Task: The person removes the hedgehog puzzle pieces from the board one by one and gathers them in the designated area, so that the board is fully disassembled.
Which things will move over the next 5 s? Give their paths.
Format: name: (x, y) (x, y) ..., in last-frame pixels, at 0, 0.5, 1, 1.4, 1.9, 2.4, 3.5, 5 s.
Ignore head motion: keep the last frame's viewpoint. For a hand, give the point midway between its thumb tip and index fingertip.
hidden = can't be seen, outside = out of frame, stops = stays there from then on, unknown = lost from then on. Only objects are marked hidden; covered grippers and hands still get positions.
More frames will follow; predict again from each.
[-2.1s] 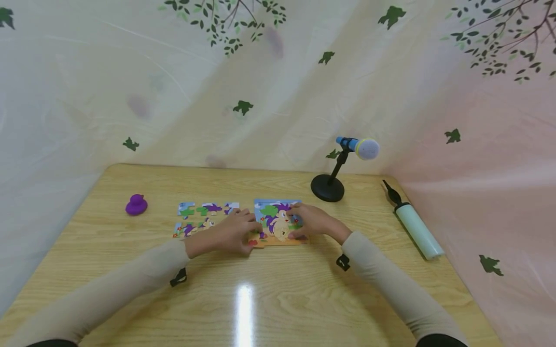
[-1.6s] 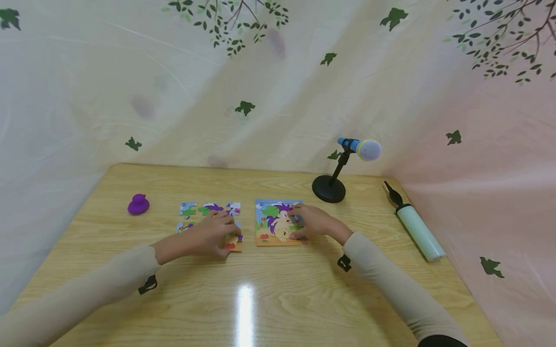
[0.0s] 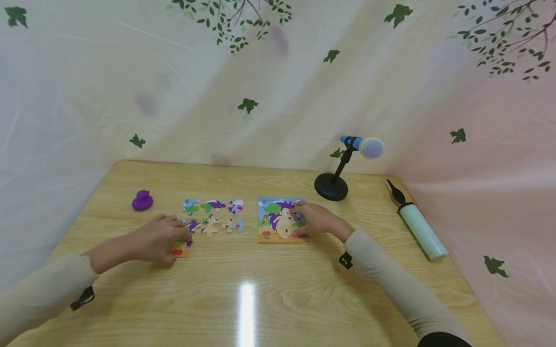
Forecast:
left hand: (184, 250) (184, 249) (186, 250) (206, 240) (261, 234) (282, 235) (283, 232) (284, 228)

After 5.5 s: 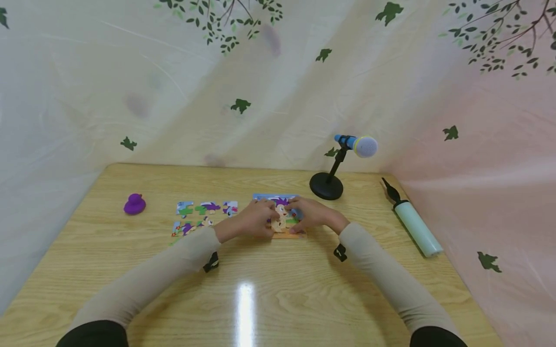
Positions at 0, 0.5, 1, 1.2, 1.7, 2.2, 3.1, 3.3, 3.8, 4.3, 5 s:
beige hedgehog belly puzzle piece: (278, 227) (268, 228) (250, 233) (241, 235) (218, 246) (203, 251) (198, 252) (198, 252) (198, 253) (199, 253) (188, 244)
left hand: (276, 228) (266, 228) (248, 232) (239, 234) (216, 246) (202, 251) (199, 252) (198, 252) (199, 252) (199, 252) (230, 240)

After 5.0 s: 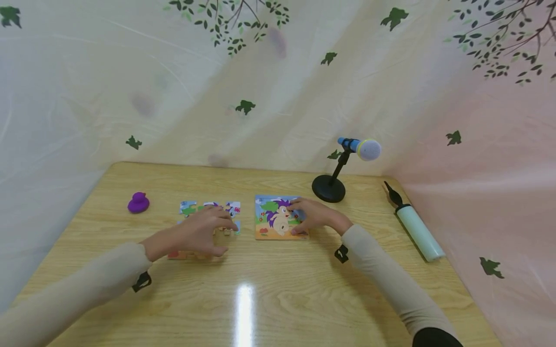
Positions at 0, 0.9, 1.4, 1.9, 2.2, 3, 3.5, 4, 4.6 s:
corner puzzle piece with purple rock: (299, 234) (299, 234) (299, 234) (299, 234) (299, 234) (298, 232) (295, 232) (281, 234) (254, 242)
left hand: (233, 240) (291, 231) (294, 227) (295, 228) (296, 229) (296, 228) (292, 230) (279, 232) (253, 240)
right hand: (289, 220) (301, 222) stops

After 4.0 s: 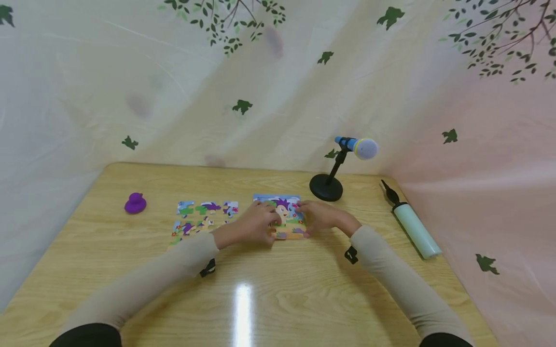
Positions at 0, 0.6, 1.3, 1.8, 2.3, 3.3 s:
corner puzzle piece with purple rock: (279, 233) (252, 241) (231, 249) stops
left hand: (277, 231) (251, 239) (229, 247) stops

